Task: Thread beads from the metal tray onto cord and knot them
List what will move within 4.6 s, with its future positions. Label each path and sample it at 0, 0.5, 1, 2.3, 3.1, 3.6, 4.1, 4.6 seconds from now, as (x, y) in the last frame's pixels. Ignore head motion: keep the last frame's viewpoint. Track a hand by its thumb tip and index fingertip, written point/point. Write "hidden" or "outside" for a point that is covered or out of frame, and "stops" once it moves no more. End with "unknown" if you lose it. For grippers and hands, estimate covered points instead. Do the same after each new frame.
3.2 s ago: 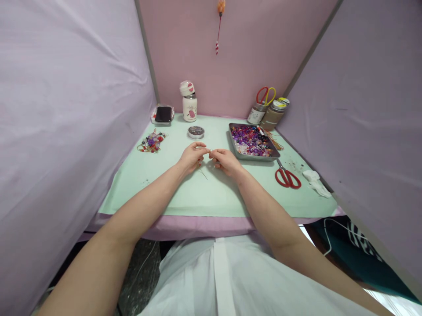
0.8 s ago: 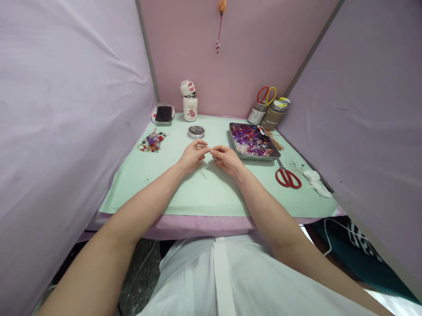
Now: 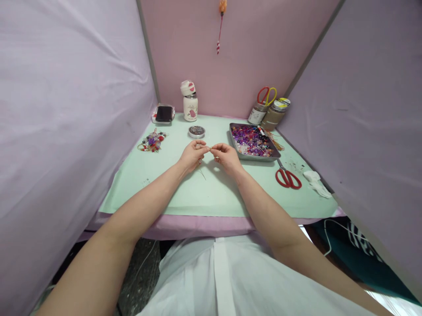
left hand: (210, 149)/(205, 144) (211, 150)/(206, 144) (211, 150)/(207, 144) (213, 149)/(208, 150) (212, 152)/(208, 146) (212, 153)/(206, 147) (208, 157)/(208, 148) (208, 155)/(206, 147)

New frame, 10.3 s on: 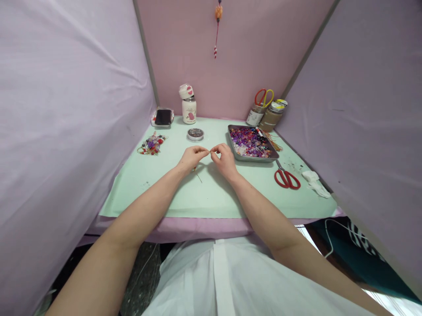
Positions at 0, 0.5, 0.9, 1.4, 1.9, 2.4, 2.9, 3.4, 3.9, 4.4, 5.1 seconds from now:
thin beaded cord: (196, 168) (197, 168) (197, 168) (196, 169) (197, 169) (197, 169) (198, 169) (204, 164) (208, 157) stops
left hand: (209, 152)/(209, 153) (208, 152)/(208, 154) (209, 153)/(208, 155) (208, 151)/(208, 153) (210, 153)/(208, 155) (199, 147)/(198, 148) (200, 147)/(200, 149) (205, 154)/(203, 154) (195, 165)/(200, 166) (204, 155)/(205, 145) (208, 150)/(207, 151)
right hand: (213, 152)/(212, 154) (213, 152)/(212, 154) (212, 153)/(211, 155) (214, 152)/(213, 153) (212, 153)/(211, 155) (205, 161)/(203, 161) (199, 164)/(195, 165) (209, 152)/(207, 156) (218, 146)/(216, 149) (212, 147)/(209, 150) (211, 149)/(210, 151)

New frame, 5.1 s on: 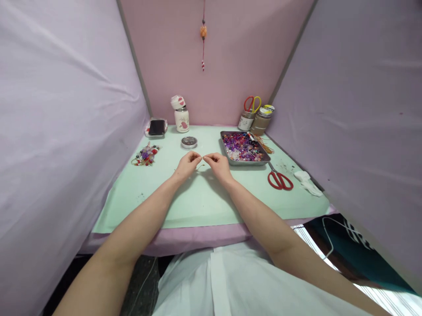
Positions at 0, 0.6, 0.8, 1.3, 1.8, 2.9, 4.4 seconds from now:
right hand: (204, 157)/(203, 159) (209, 152)/(208, 156) (228, 141)/(226, 142) (235, 150)/(235, 150) (238, 151)/(237, 151) (239, 153)/(238, 155) (204, 158)/(205, 156)

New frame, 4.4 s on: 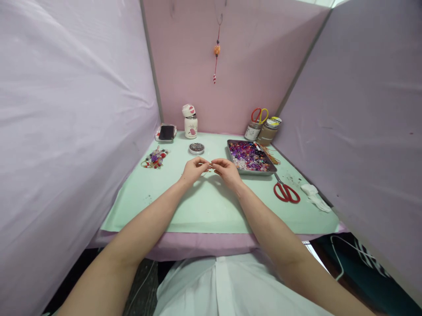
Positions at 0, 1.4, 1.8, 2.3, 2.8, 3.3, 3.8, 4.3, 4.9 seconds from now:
left hand: (211, 164)/(209, 165) (211, 164)/(209, 164) (211, 164)/(209, 165) (211, 165)/(210, 166) (211, 167)/(211, 170) (208, 166)/(208, 167) (199, 171)/(204, 167) (206, 169)/(206, 170) (210, 173)/(210, 173)
right hand: (212, 164)/(213, 163) (212, 165)/(213, 163) (212, 165)/(213, 164) (211, 166)/(212, 164) (210, 168)/(211, 167) (215, 164)/(215, 166) (219, 160)/(219, 162) (222, 162)/(218, 158) (212, 166)/(209, 169)

